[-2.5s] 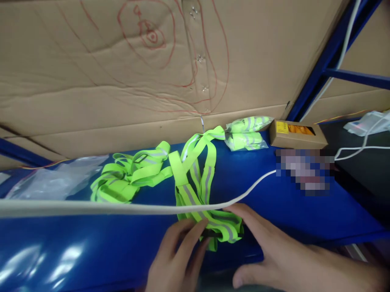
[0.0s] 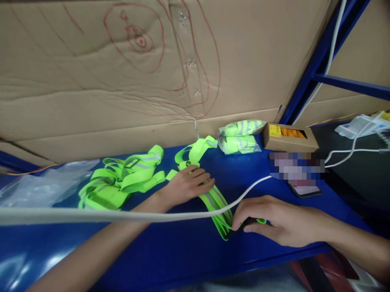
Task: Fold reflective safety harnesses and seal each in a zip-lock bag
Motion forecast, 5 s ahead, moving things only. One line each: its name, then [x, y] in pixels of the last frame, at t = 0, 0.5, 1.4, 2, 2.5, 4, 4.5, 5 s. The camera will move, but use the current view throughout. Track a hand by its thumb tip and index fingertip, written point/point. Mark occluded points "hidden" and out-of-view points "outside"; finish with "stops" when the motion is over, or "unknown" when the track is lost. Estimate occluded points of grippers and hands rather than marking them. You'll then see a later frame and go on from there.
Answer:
neon green reflective harness: [208, 195] [202, 196] [203, 194] [197, 192] [198, 198] [198, 212] [204, 211] [208, 208]
left hand: [206, 183]/[214, 183] [187, 213]/[206, 183] [214, 202]/[220, 200] [215, 247]/[229, 214] [200, 244]/[200, 216] [197, 168]/[191, 157] [201, 145]/[197, 137] [199, 142]/[199, 133]
right hand: [244, 233]/[232, 234] [246, 232]/[236, 232] [250, 278]/[227, 261] [255, 233]/[245, 226] [246, 227]/[241, 222] [251, 265]/[241, 260] [253, 268]/[243, 264] [257, 263]/[247, 260]

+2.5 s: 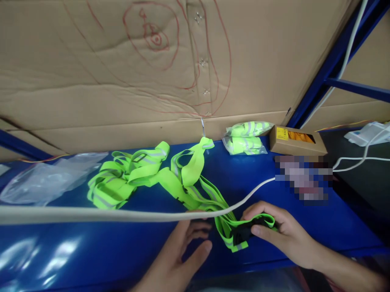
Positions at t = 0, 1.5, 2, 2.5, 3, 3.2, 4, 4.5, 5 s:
neon green reflective harness: [202, 195] [202, 209] [208, 208] [211, 205] [215, 201] [218, 194] [215, 195] [212, 193] [216, 193]
left hand: [203, 240]/[204, 212] [203, 165]/[196, 155] [207, 143]/[202, 134] [205, 140]/[205, 132] unknown
right hand: [250, 226]/[245, 221] [253, 264]/[243, 259] [255, 267]/[245, 263] [259, 263]/[250, 259] [255, 262]/[246, 262] [255, 261]/[247, 256] [240, 215]/[233, 210] [227, 244]/[222, 209] [248, 229]/[244, 228]

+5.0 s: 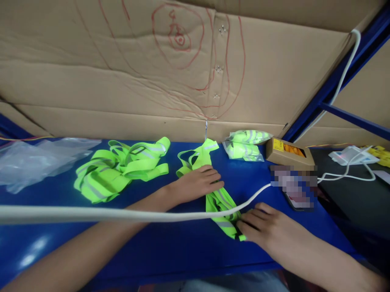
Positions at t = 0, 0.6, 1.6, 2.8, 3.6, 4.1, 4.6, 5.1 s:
neon green reflective harness: [214, 195] [214, 187] [224, 204] [221, 196] [220, 198] [221, 203] [223, 204] [226, 217]
left hand: [215, 187]/[222, 186] [201, 241]/[234, 209] [235, 216]/[244, 205] [236, 209]/[243, 197] [237, 201]/[240, 196] [237, 192]/[242, 191] [235, 196]/[240, 196] [239, 203]/[247, 194]
right hand: [244, 233]/[240, 232] [239, 242]/[239, 241] [236, 247]/[227, 231] [221, 220]/[223, 216] [225, 245]/[222, 215] [217, 208]/[220, 209] [221, 242]/[220, 211] [222, 256]/[224, 234]

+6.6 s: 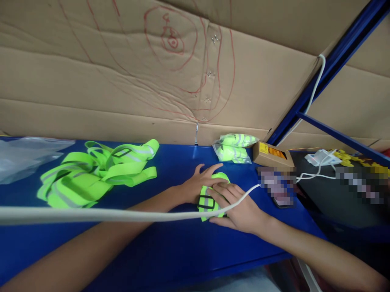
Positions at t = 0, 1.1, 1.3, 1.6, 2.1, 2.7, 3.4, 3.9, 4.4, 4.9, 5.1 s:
neon green reflective harness: [213, 198] [221, 210] [224, 210] [219, 202] [214, 208] [205, 215] [218, 200] [236, 175] [229, 185] stops
clear zip-lock bag: hidden hidden hidden hidden hidden hidden [11, 147] [184, 191] [178, 189] [175, 188] [172, 191]
left hand: [218, 200]/[228, 183] [218, 231]/[225, 190] [222, 222]/[229, 193] [214, 211]/[222, 190] [227, 228]/[216, 173] [195, 174]/[198, 169] [54, 136]/[42, 135] [181, 203]/[184, 196] [205, 197]/[197, 202] [202, 192]/[194, 194] [200, 195]/[191, 200]
right hand: [210, 224]/[207, 193] [219, 208]/[222, 208] [223, 209]/[223, 203] [223, 226]/[216, 185] [223, 207]/[208, 196] [216, 210]/[203, 207] [219, 203]/[214, 192] [242, 166]/[232, 167] [231, 174]/[221, 175] stops

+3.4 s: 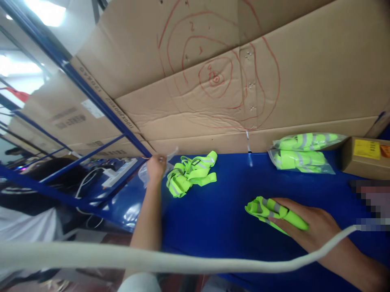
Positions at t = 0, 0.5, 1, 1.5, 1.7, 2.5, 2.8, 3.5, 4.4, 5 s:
neon green reflective harness: [274, 214] [297, 187] [287, 199] [288, 197] [288, 198] [284, 199] [284, 200] [281, 201] [284, 210] [284, 230]
clear zip-lock bag: [160, 162] [236, 196] [231, 194] [230, 193] [227, 194] [229, 184] [237, 190] [233, 190] [226, 191] [225, 218]
left hand: [170, 156]/[167, 156] [234, 207]/[237, 202] [259, 206]/[251, 210] [255, 201]/[247, 201] [253, 203]/[245, 206] [249, 197]/[243, 200] [264, 199]/[256, 200] [254, 195]/[246, 203] [260, 210]/[255, 211] [250, 220]/[253, 183]
right hand: [274, 217]/[268, 204] [302, 176]/[291, 176] [286, 186]/[277, 185] [286, 185]/[278, 185] [285, 186]/[278, 187] [280, 188]/[276, 193] [284, 188]/[273, 190] [276, 191]/[274, 196] [272, 200]/[284, 212] [272, 217]/[290, 229]

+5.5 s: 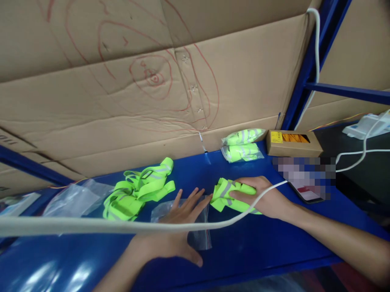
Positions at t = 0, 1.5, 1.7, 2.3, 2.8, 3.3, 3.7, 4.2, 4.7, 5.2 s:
neon green reflective harness: [235, 197] [229, 209] [225, 220] [225, 219] [226, 221] [221, 208] [222, 205] [221, 199] [221, 191] [219, 191]
clear zip-lock bag: [182, 225] [189, 213] [186, 215] [187, 215] [190, 215] [187, 204] [189, 201] [186, 197] [188, 185] [186, 181]
left hand: [201, 273]/[211, 198] [227, 238]/[224, 188] [226, 245]/[221, 187] [225, 242]/[222, 189] [227, 249]/[223, 192] [216, 237]/[217, 191] [215, 212]/[220, 191] [220, 212]/[214, 187] [210, 203]/[199, 209] [207, 197]/[206, 200]
right hand: [230, 193]/[237, 199] [228, 217]/[218, 208] [227, 235]/[213, 210] [228, 236]/[212, 211] [229, 240]/[215, 213] [224, 223]/[218, 196] [218, 223]/[218, 193] [221, 209]/[222, 196] [223, 190]/[226, 186] [219, 196]/[222, 186]

